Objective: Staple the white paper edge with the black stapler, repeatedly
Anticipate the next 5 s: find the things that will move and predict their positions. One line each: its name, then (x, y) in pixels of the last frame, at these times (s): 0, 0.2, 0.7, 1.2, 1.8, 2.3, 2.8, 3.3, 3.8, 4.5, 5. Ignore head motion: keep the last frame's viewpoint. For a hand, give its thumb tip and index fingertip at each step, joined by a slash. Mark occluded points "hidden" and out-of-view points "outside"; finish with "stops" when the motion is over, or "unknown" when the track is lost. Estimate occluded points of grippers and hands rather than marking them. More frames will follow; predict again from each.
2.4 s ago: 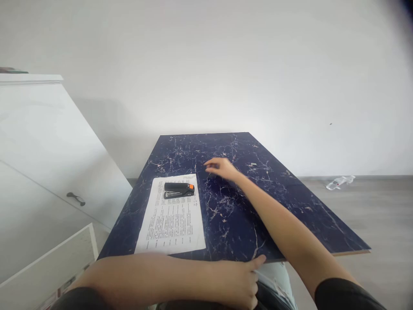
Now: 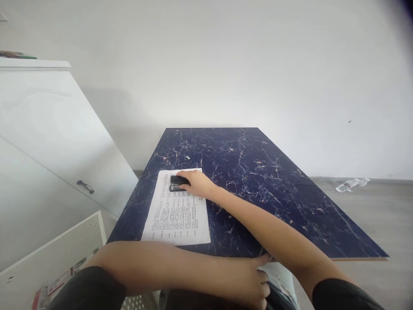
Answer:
black stapler with orange button: (183, 183) (192, 183) (211, 167) (243, 167) (237, 171) (237, 171) (238, 172) (238, 173) stops
white printed paper: (179, 204) (188, 204) (203, 201) (202, 199) (206, 213) (206, 213) (205, 212) (206, 212) stops
left hand: (259, 302)/(252, 299) outside (188, 161)/(192, 166) (206, 174)/(206, 167) (210, 181)/(210, 170) (209, 178)/(211, 171) stops
right hand: (181, 186)/(176, 177) (192, 186)/(185, 177) (215, 169)/(209, 160) (244, 168)/(239, 161) (238, 172)/(231, 165) (238, 173)/(230, 166) (237, 174)/(229, 167) (235, 175)/(227, 167) (235, 175)/(227, 168) (232, 163)/(227, 169) (231, 163)/(229, 170)

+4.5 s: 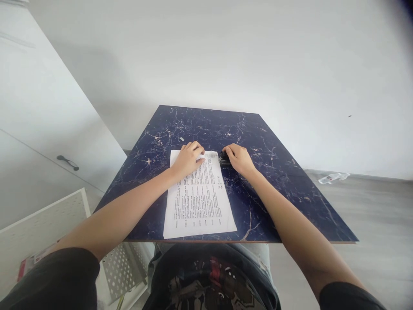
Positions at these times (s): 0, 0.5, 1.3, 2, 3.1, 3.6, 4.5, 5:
left hand: (204, 159)/(204, 156) (204, 159)/(204, 156) (204, 159)/(204, 156) (204, 159)/(204, 156) (203, 159)/(204, 156) (203, 159)/(204, 156) (203, 160)/(203, 157) (211, 169)/(216, 164)
right hand: (227, 147)/(222, 153) (227, 147)/(224, 155) (224, 150)/(226, 159) (223, 151)/(225, 159) (221, 153)/(223, 158) (220, 153)/(223, 158) (235, 146)/(237, 155) (236, 145)/(236, 155)

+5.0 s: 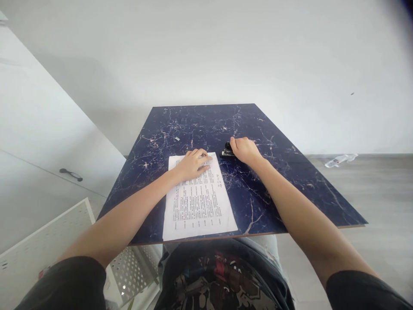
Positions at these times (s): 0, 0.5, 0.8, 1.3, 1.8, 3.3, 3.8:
black stapler with orange button: (232, 150) (232, 150) (232, 150) (231, 149) (235, 149) (204, 157) (205, 157)
left hand: (209, 166)/(213, 160) (208, 165)/(217, 160) (208, 166)/(217, 161) (208, 165)/(218, 160) (204, 164)/(207, 164) (186, 146)/(188, 152) (187, 148)/(189, 155)
right hand: (231, 139)/(233, 149) (231, 139)/(233, 148) (231, 138)/(233, 149) (231, 138)/(233, 149) (231, 150)/(231, 148) (212, 156)/(210, 149) (217, 155)/(216, 155)

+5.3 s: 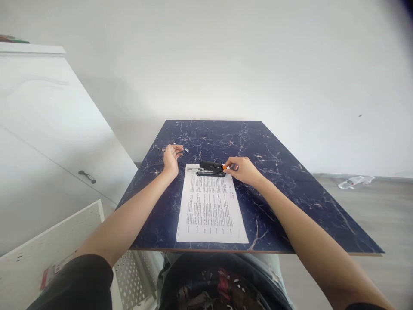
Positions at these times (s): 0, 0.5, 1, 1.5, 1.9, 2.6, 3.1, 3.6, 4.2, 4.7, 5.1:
black stapler with orange button: (212, 169) (212, 169) (210, 160) (212, 158) (220, 159) (211, 170) stops
small silver staple strip: hidden hidden hidden hidden hidden hidden hidden (249, 149) (254, 151) (257, 153) (259, 154)
left hand: (169, 144)/(178, 148) (172, 144)/(184, 143) (185, 150)/(198, 152) (189, 155)/(191, 156) (187, 156)/(192, 157) (210, 173)/(220, 167) (212, 175)/(219, 172) (191, 152)/(192, 150) (185, 152)/(187, 149) (187, 152)/(189, 153) (184, 155)/(185, 153)
right hand: (225, 171)/(225, 168) (218, 172)/(214, 165) (222, 170)/(212, 168) (225, 165)/(218, 161) (221, 166)/(224, 160) (217, 163)/(220, 158) (212, 177)/(211, 161) (248, 152)/(250, 150) (256, 156)/(258, 155) (257, 155)/(257, 150) (262, 151)/(262, 150)

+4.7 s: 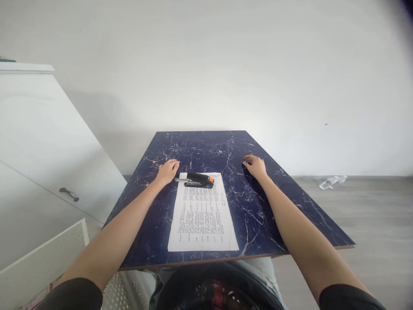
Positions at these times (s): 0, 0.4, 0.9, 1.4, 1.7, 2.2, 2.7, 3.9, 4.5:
small silver staple strip: hidden hidden hidden (171, 160) (172, 158) (182, 161) (189, 164) (192, 169) (191, 170)
left hand: (178, 163)/(181, 164) (175, 166)/(177, 164) (175, 166)/(177, 165) (175, 161)/(174, 159) (176, 159)/(172, 156) (184, 162)/(182, 158) (191, 166)/(188, 160) (194, 171)/(194, 168) (194, 172)/(194, 168)
right hand: (244, 163)/(244, 159) (248, 160)/(248, 159) (250, 160)/(247, 161) (248, 160)/(246, 161) (229, 161)/(227, 163) (204, 186)/(199, 175) (206, 183)/(200, 174) (211, 181)/(206, 171) (211, 181)/(206, 171)

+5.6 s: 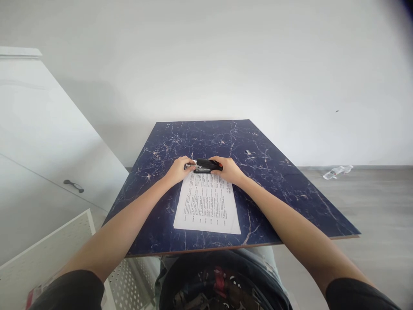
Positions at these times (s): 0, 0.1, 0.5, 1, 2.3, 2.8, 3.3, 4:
black stapler with orange button: (208, 166) (209, 167) (209, 166) (209, 166) (208, 166) (209, 166) (210, 165) (220, 155)
left hand: (194, 167)/(195, 166) (195, 167)/(195, 166) (195, 169)/(195, 165) (193, 169)/(196, 168) (186, 168)/(189, 161) (196, 167)/(195, 160) (197, 170)/(195, 163) (186, 166)/(192, 159)
right hand: (213, 171)/(208, 161) (213, 171)/(208, 161) (213, 171)/(208, 161) (213, 172)/(208, 161) (214, 173)/(211, 161) (215, 173)/(212, 161) (215, 172)/(213, 162) (222, 158)/(220, 150)

